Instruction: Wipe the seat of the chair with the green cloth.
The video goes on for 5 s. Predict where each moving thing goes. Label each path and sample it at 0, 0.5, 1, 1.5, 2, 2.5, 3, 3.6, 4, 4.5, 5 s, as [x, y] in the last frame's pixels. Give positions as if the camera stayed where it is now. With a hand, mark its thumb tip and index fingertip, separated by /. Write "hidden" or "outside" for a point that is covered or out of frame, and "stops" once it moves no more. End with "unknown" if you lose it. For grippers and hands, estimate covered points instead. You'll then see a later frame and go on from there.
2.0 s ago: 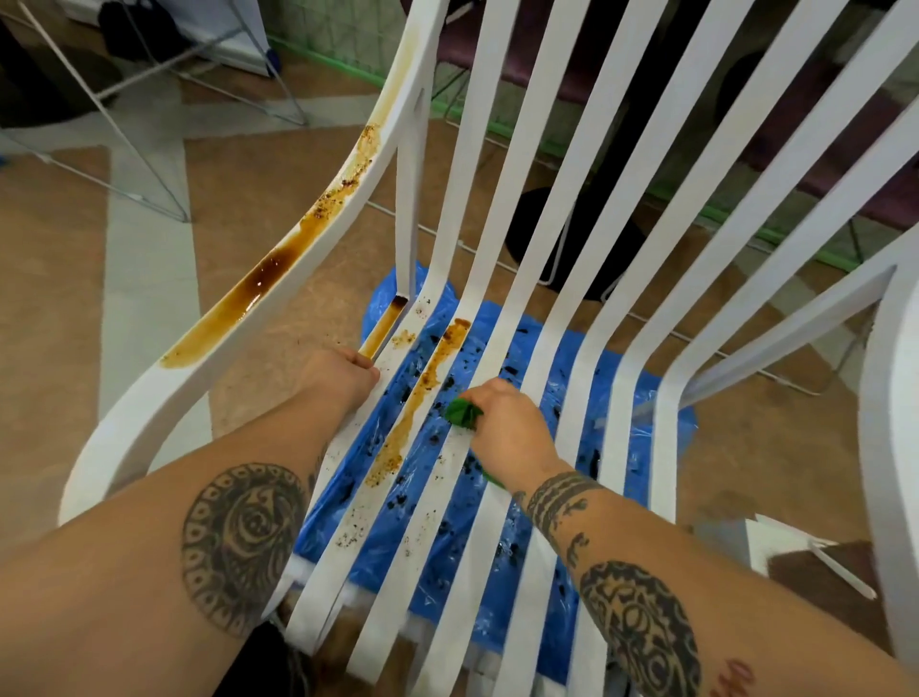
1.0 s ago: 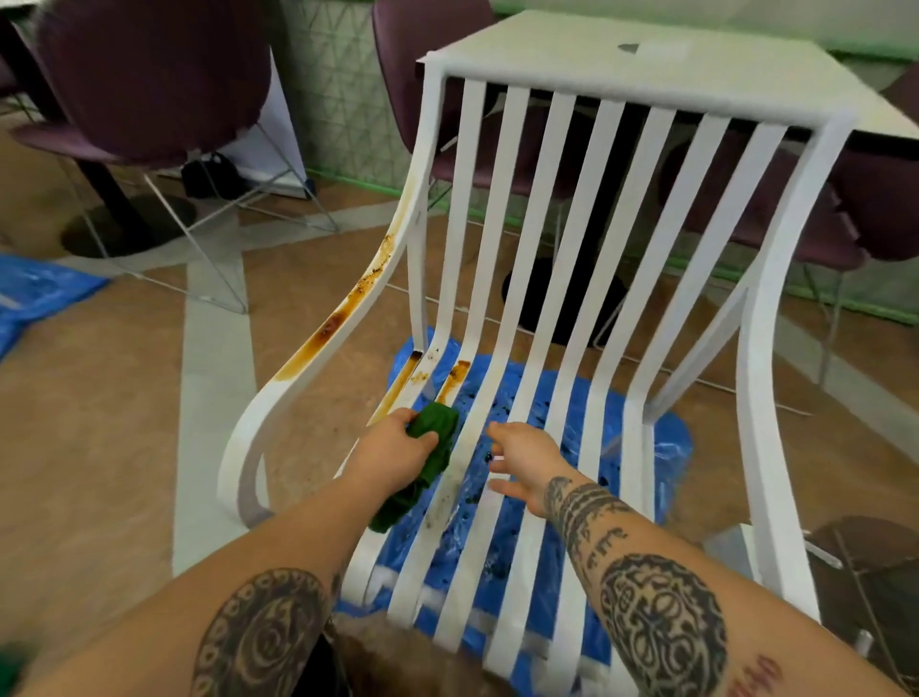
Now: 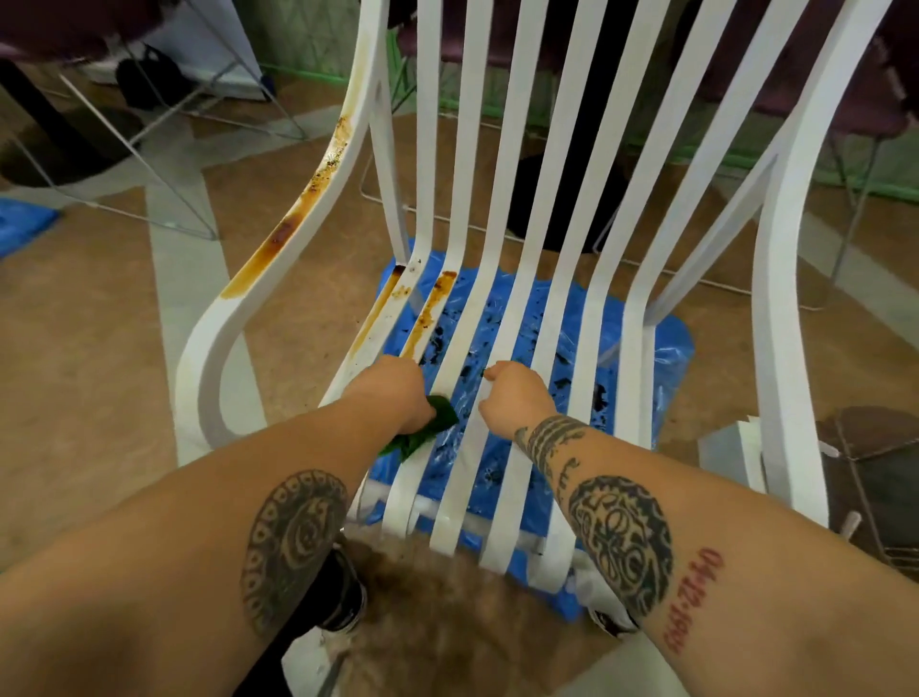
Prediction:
green cloth: [429, 423] [439, 449] [405, 523] [457, 358] [496, 272] [489, 315] [453, 382] [453, 369] [491, 275] [471, 321] [442, 363]
left hand: [432, 402]/[405, 404] [428, 452]/[404, 456] [399, 503]/[373, 509] [452, 351]/[441, 354] [488, 265]/[481, 259] [475, 305]/[469, 304] [448, 364]/[439, 365] [454, 344]/[444, 341] [485, 261]/[470, 262] [466, 290]/[454, 295] [463, 323]/[452, 350]
right hand: [496, 399]/[495, 383] [482, 450]/[486, 420] [492, 468]/[494, 448] [507, 360]/[507, 340] [496, 309]/[510, 296] [504, 316]/[514, 296] [515, 360]/[514, 333] [495, 365]/[504, 347] [504, 312]/[512, 292] [514, 320]/[514, 311] [503, 329]/[486, 354]

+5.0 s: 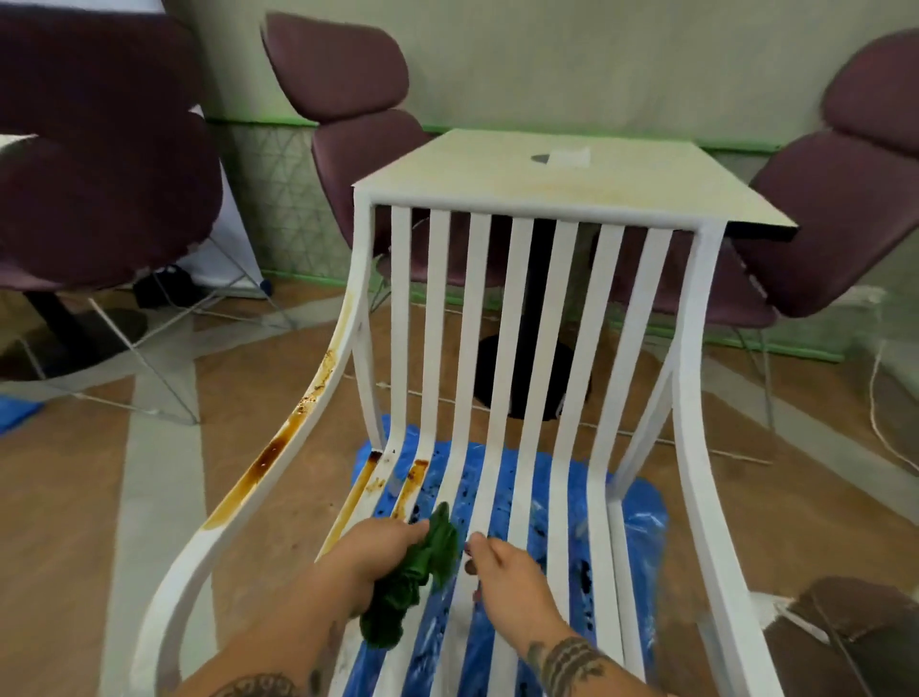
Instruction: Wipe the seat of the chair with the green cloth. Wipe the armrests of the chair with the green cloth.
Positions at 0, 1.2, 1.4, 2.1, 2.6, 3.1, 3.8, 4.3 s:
green cloth: [414, 572] [358, 632] [351, 621] [432, 594] [459, 630] [436, 568] [446, 534] [465, 569]
left hand: [432, 529]/[423, 556] [288, 542]/[323, 537] [275, 536]/[301, 531] [403, 500]/[410, 500] [421, 588]/[425, 582] [411, 507]/[427, 507] [428, 477]/[418, 461] [452, 523]/[418, 528]
right hand: [470, 533]/[456, 557] [427, 532]/[407, 562] [418, 548]/[412, 528] [419, 478]/[439, 467] [458, 567]/[459, 573] [424, 540]/[431, 495] [442, 477]/[426, 492] [468, 508]/[441, 523]

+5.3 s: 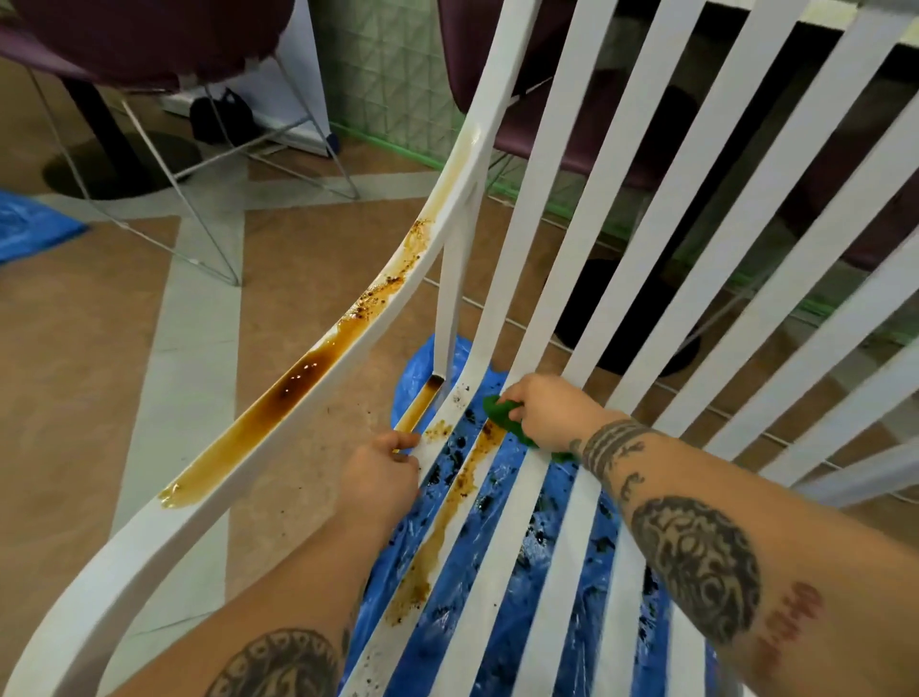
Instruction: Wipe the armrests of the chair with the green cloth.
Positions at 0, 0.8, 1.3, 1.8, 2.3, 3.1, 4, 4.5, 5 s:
green cloth: [505, 417] [492, 415] [489, 425] [474, 443] [469, 460] [503, 410] [445, 513] [464, 560] [446, 634]
left hand: [405, 453]/[416, 431] [407, 450]/[414, 430] [406, 452]/[415, 430] [408, 454]/[417, 433] [410, 452]/[416, 430] [413, 455]/[422, 433] [413, 449]/[414, 425] [338, 554]/[346, 551] [330, 562]/[343, 517]
right hand: [524, 405]/[504, 394] [508, 418]/[495, 400] [490, 421]/[488, 409] [501, 446]/[473, 433] [499, 464]/[469, 449] [516, 407]/[504, 393] [467, 502]/[446, 492] [465, 526]/[452, 522] [430, 585]/[422, 579]

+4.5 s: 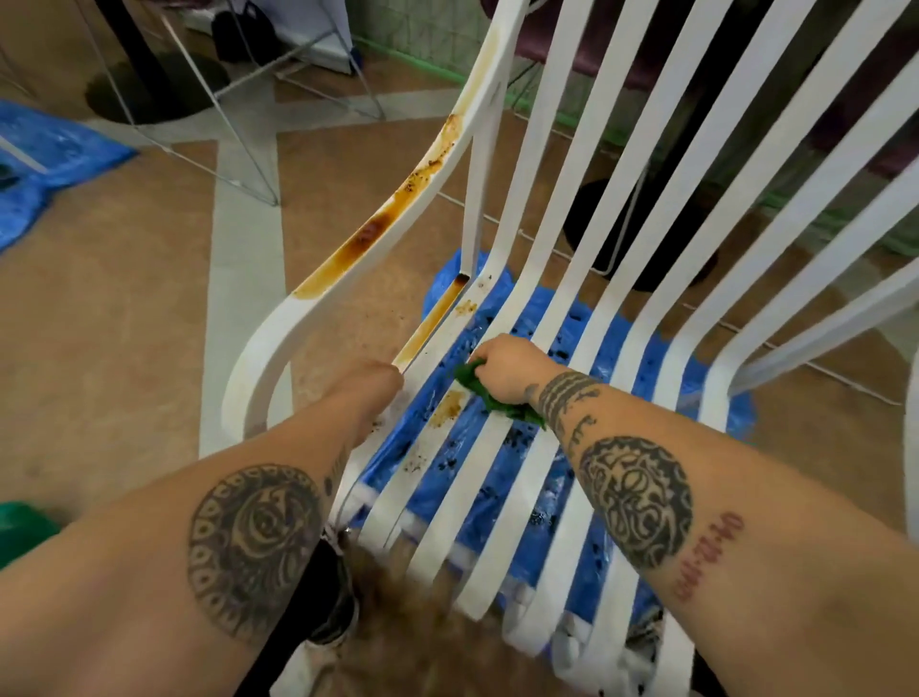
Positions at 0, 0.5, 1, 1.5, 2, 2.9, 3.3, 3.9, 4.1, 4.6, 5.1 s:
green cloth: [485, 392] [472, 432] [488, 418] [464, 360] [454, 385] [406, 484] [401, 473] [408, 463] [417, 442] [511, 287] [452, 390]
left hand: [393, 381]/[398, 382] [388, 384]/[394, 360] [457, 374]/[457, 381] [441, 327]/[464, 356] [376, 405]/[382, 392] [371, 409]/[381, 390] [367, 408]/[379, 389] [377, 362]/[378, 350] [390, 323]/[397, 311] [421, 312]/[423, 305] [423, 321]/[431, 312]
right hand: [487, 365]/[477, 368] [461, 398]/[454, 401] [491, 377]/[477, 379] [451, 374]/[469, 329] [467, 401]/[454, 373] [437, 485]/[399, 466] [427, 487]/[400, 454] [433, 472]/[401, 442] [430, 425]/[412, 419] [531, 299]/[520, 274] [475, 399]/[458, 379]

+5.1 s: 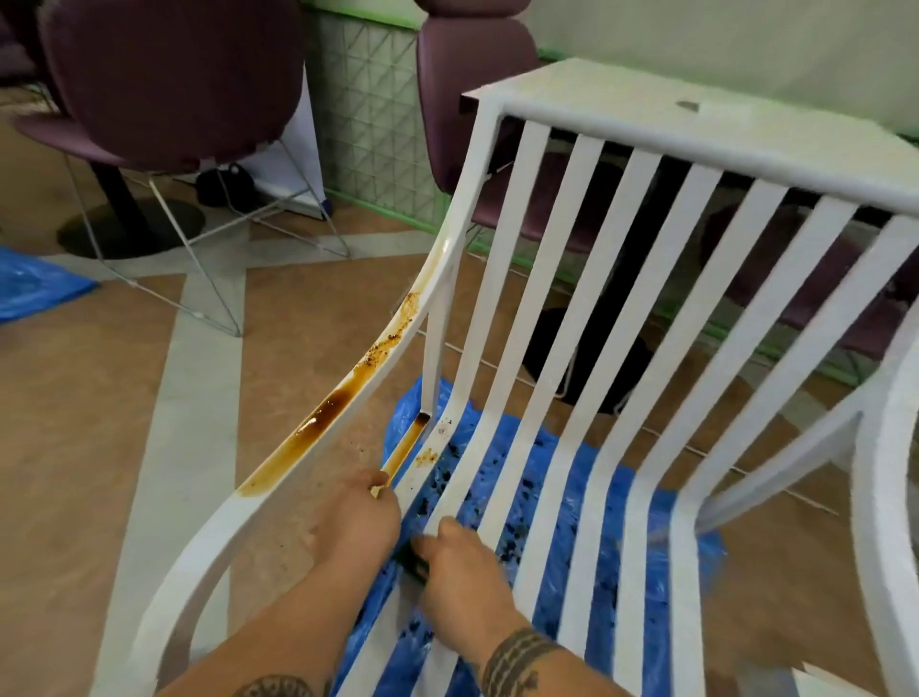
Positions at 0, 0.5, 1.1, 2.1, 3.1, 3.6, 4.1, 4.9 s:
green cloth: [412, 560] [421, 639] [451, 607] [467, 608] [457, 392] [448, 428] [434, 452] [427, 443]
left hand: [381, 484]/[390, 473] [408, 541]/[420, 586] [386, 597]/[408, 554] [440, 559]/[461, 571] [388, 475]/[403, 469] [385, 483]/[403, 470] [376, 496]/[383, 484] [365, 510]/[368, 496]
right hand: [437, 571]/[418, 546] [424, 557]/[397, 561] [487, 541]/[469, 554] [480, 546]/[461, 531] [465, 400]/[452, 380] [451, 426]/[440, 413] [446, 450]/[425, 438] [439, 443]/[425, 424]

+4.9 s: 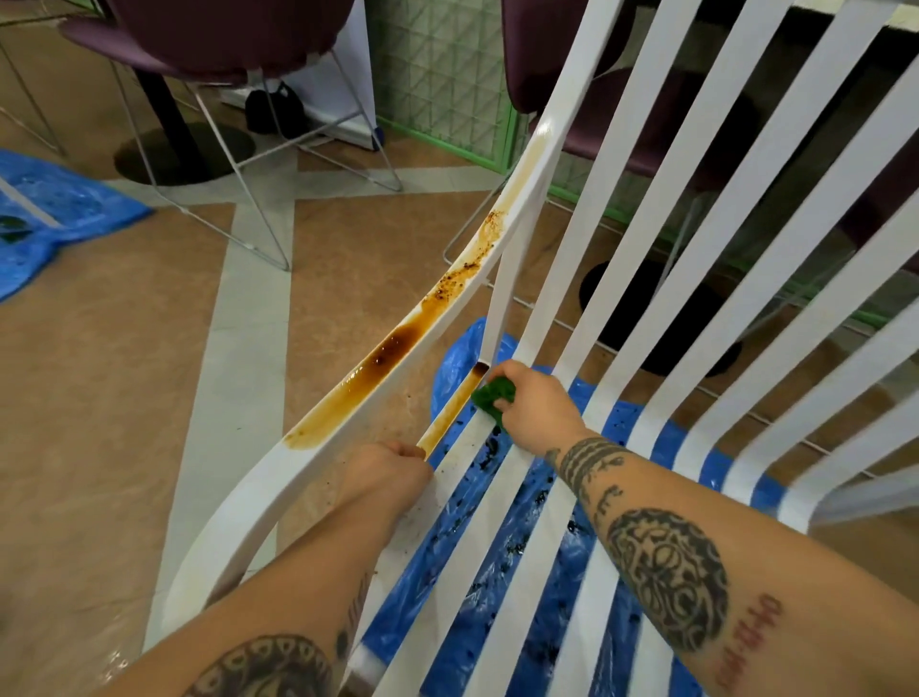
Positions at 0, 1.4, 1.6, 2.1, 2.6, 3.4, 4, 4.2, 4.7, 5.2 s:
green cloth: [492, 397] [460, 495] [419, 484] [454, 480] [443, 499] [388, 611] [406, 567] [433, 514] [504, 405] [480, 383]
left hand: [422, 465]/[425, 450] [454, 457]/[455, 443] [408, 444]/[398, 423] [452, 458]/[434, 450] [442, 479]/[414, 471] [382, 596]/[347, 596] [388, 562]/[373, 562] [425, 504]/[395, 515] [501, 390]/[472, 399] [481, 376]/[467, 385]
right hand: [507, 399]/[491, 376] [472, 468]/[452, 466] [503, 447]/[469, 456] [509, 476]/[514, 457] [506, 481]/[515, 459] [493, 594]/[501, 520] [502, 585]/[499, 521] [522, 505]/[512, 480] [516, 449]/[526, 429] [545, 433]/[548, 413]

